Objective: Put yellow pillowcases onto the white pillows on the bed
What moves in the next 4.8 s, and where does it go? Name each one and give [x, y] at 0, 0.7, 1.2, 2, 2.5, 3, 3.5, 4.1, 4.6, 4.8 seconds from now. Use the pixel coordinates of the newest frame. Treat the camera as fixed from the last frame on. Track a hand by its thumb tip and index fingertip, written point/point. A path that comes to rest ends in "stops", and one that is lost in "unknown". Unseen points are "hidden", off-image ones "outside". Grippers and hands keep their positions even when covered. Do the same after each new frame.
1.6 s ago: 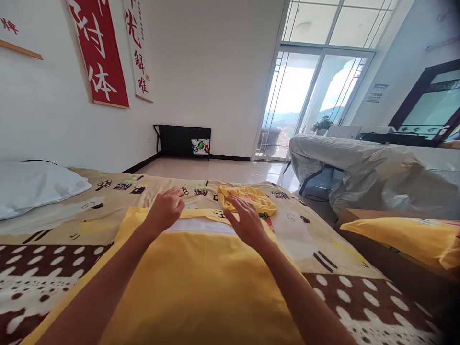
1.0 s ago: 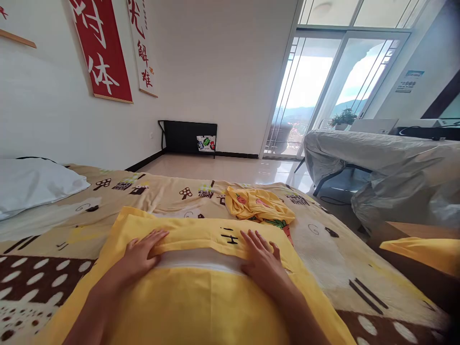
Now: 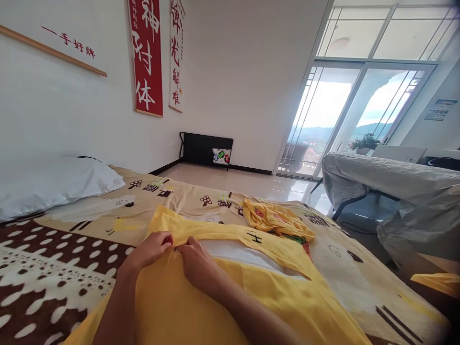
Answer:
pillow in yellow rabbit-print pillowcase: [216, 305] [208, 307] [205, 308] [205, 306] [207, 305] [210, 305] [207, 306] [211, 309] [228, 303] [241, 297]
left hand: [170, 245]/[171, 249] [171, 247]/[171, 250] [168, 246]/[166, 250] [162, 249]/[164, 253] [205, 246]/[212, 236] [210, 235]/[210, 245] [211, 233]/[207, 243] [214, 236]/[209, 246] [215, 239]/[210, 246] [229, 259]/[236, 246]
right hand: [188, 261]/[181, 264] [179, 243]/[176, 247] [184, 246]/[181, 248] [220, 248]/[217, 252] [231, 248]/[227, 249] [230, 242]/[229, 248] [216, 248]/[216, 255] [253, 260]/[253, 263] [286, 268]/[284, 276] [286, 273]/[280, 279]

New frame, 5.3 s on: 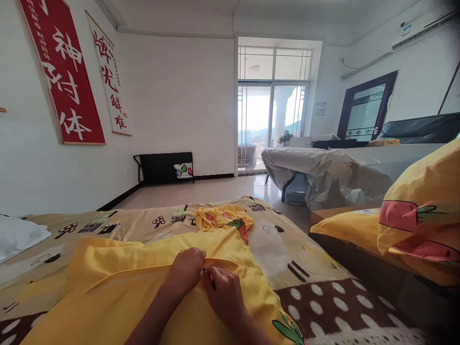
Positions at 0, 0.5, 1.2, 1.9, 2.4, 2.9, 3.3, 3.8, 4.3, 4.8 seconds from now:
pillow in yellow rabbit-print pillowcase: [158, 318] [159, 318] [161, 323] [163, 322] [162, 323] [162, 324] [166, 320] [168, 318] [169, 319] [174, 317]
left hand: [199, 259]/[202, 265] [203, 259]/[205, 269] [204, 261]/[204, 272] [206, 264]/[207, 275] [205, 263]/[207, 273] [208, 264]/[209, 276] [186, 271]/[197, 273] [176, 264]/[182, 271] [175, 271]/[182, 275] [170, 251]/[172, 251]
right hand: [210, 269]/[208, 281] [220, 267]/[219, 276] [238, 267]/[240, 274] [243, 264]/[243, 268] [242, 266]/[243, 273] [244, 264]/[245, 269] [238, 265]/[232, 258] [238, 265]/[235, 266] [236, 259]/[235, 263] [224, 258]/[221, 244]

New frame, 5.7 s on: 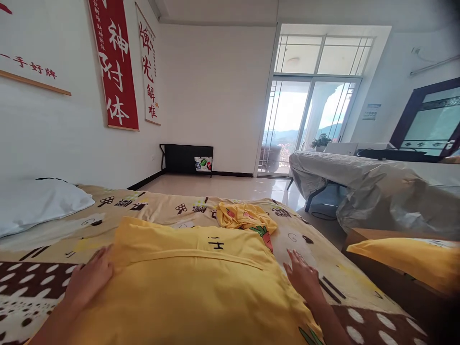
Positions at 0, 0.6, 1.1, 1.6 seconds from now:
left hand: [111, 257]/[116, 246] [165, 238]/[165, 238] unknown
right hand: [287, 261]/[287, 250] [236, 240]/[235, 238] [260, 244]/[262, 237] [256, 232]/[255, 222]

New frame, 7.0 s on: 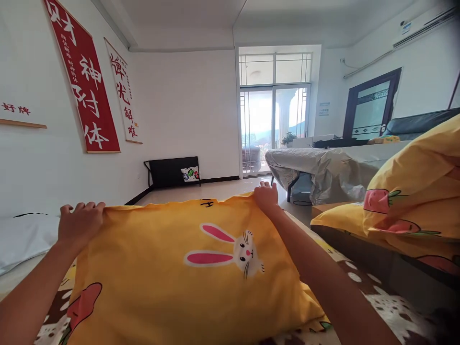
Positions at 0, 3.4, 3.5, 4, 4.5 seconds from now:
pillow in yellow rabbit-print pillowcase: [183, 273] [200, 324] stops
left hand: [93, 210]/[98, 214] [135, 268]/[146, 251] [159, 250]/[169, 240] [161, 247]/[161, 249] [145, 249]/[144, 254]
right hand: [260, 191]/[258, 192] [242, 249]/[239, 240] [215, 240]/[212, 233] [233, 235]/[233, 235] [250, 232]/[252, 229]

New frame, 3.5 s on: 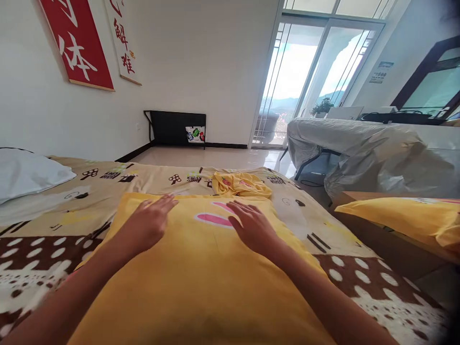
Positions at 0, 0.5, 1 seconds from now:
left hand: [160, 219]/[173, 206] [162, 208]/[162, 208] [144, 207]/[143, 211]
right hand: [233, 217]/[228, 207] [244, 208]/[242, 206] [263, 207]/[264, 204]

